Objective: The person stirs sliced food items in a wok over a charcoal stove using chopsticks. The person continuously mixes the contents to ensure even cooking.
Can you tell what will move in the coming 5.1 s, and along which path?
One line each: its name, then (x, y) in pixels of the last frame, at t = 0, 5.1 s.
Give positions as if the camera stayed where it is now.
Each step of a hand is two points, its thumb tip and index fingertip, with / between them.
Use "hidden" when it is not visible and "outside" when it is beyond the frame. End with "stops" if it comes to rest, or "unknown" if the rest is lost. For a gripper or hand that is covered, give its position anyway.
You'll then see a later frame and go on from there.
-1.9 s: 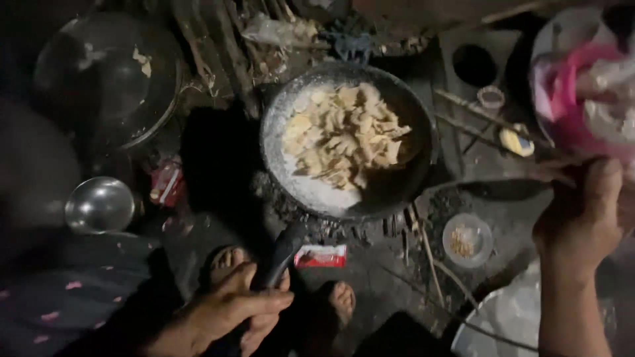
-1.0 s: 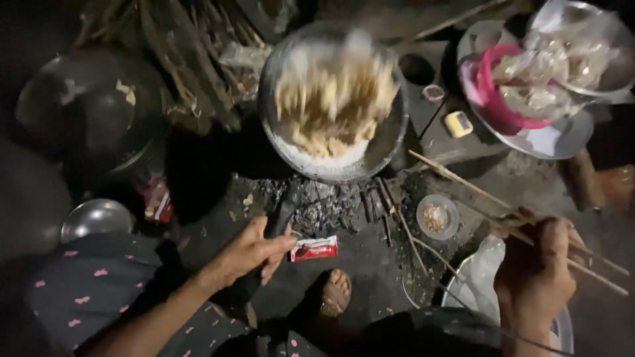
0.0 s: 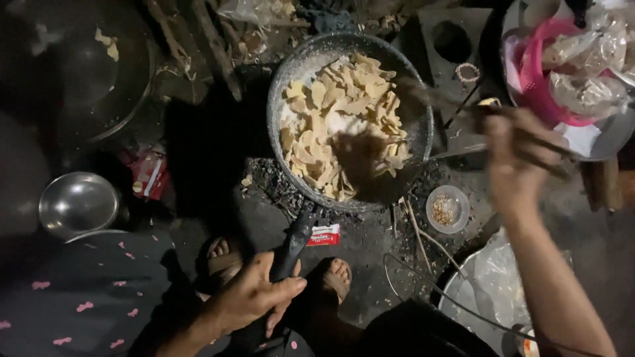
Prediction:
pair of long wooden chopsticks: (481, 119) (467, 111)
right hand: (499, 120)/(505, 114) (512, 114)/(517, 119)

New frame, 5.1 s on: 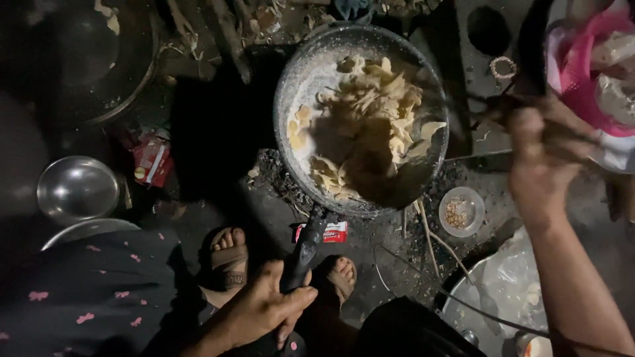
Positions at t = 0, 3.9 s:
gray speckled wok with black handle: (361, 120) (379, 139)
pair of long wooden chopsticks: (506, 117) (458, 189)
pile of pale yellow food slices: (362, 124) (370, 150)
left hand: (313, 292)/(308, 289) (318, 305)/(309, 301)
right hand: (558, 124)/(566, 131) (490, 195)/(468, 194)

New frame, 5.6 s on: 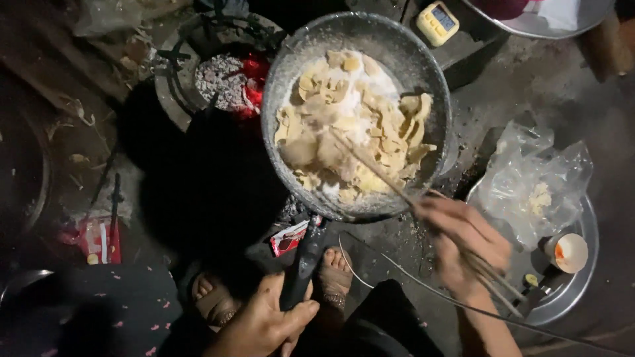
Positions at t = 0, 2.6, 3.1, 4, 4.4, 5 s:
gray speckled wok with black handle: (357, 117) (294, 126) (292, 127) (294, 133) stops
pair of long wooden chopsticks: (427, 216) (384, 243) (406, 145) (415, 181) (428, 192) (396, 166)
pile of pale yellow food slices: (349, 127) (263, 144) (272, 141) (274, 144) (280, 147) (274, 147)
left hand: (318, 304)/(306, 304) (278, 332)/(277, 327) (275, 336)/(275, 331) (276, 341)/(271, 341) stops
right hand: (444, 222)/(426, 215) (407, 255)/(394, 241) (430, 153)/(419, 147) (436, 181)/(420, 174) (452, 180)/(440, 181) (407, 172)/(395, 169)

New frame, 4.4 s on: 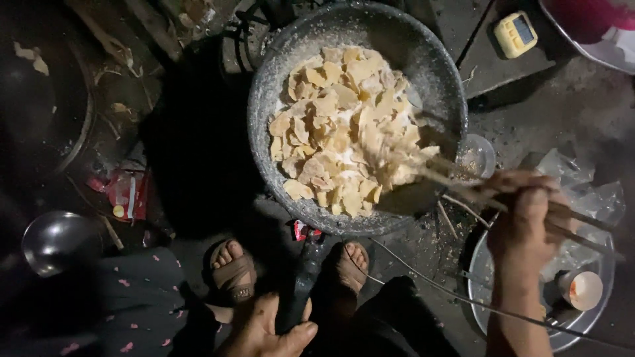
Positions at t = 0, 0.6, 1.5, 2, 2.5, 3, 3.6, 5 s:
gray speckled wok with black handle: (358, 119) (359, 117) (360, 116) (366, 122) (373, 124) stops
pair of long wooden chopsticks: (501, 201) (479, 168) (485, 165) (509, 163) (474, 188) (465, 188) (463, 167) (490, 160)
left hand: (308, 319)/(306, 315) (309, 319)/(305, 316) (313, 323)/(306, 323) (317, 327)/(305, 329) (321, 329)/(307, 333) stops
right hand: (534, 193)/(516, 192) (493, 177)/(475, 171) (502, 161)/(497, 163) (550, 157)/(545, 163) (477, 186)/(465, 189) (467, 185)/(464, 187) (472, 158)/(459, 163) (518, 151)/(504, 151)

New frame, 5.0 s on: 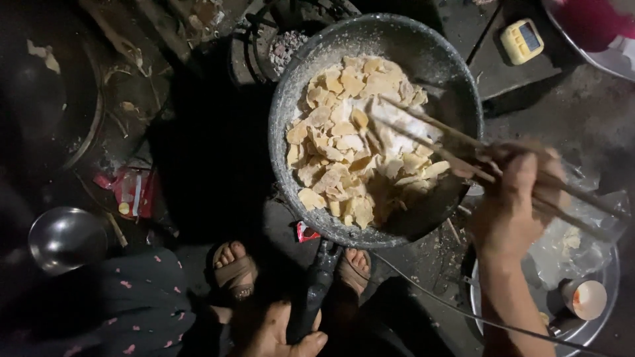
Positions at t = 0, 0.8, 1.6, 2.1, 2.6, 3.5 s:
gray speckled wok with black handle: (376, 130) (374, 138) (379, 142) (376, 143) (374, 142) (371, 144)
pair of long wooden chopsticks: (494, 167) (466, 177) (418, 182) (453, 191) (501, 167) (504, 168)
right hand: (522, 158)/(509, 158) (468, 162)/(458, 161) (450, 179)/(443, 186) (458, 192)/(441, 182) (519, 156)/(510, 160) (508, 161)/(502, 161)

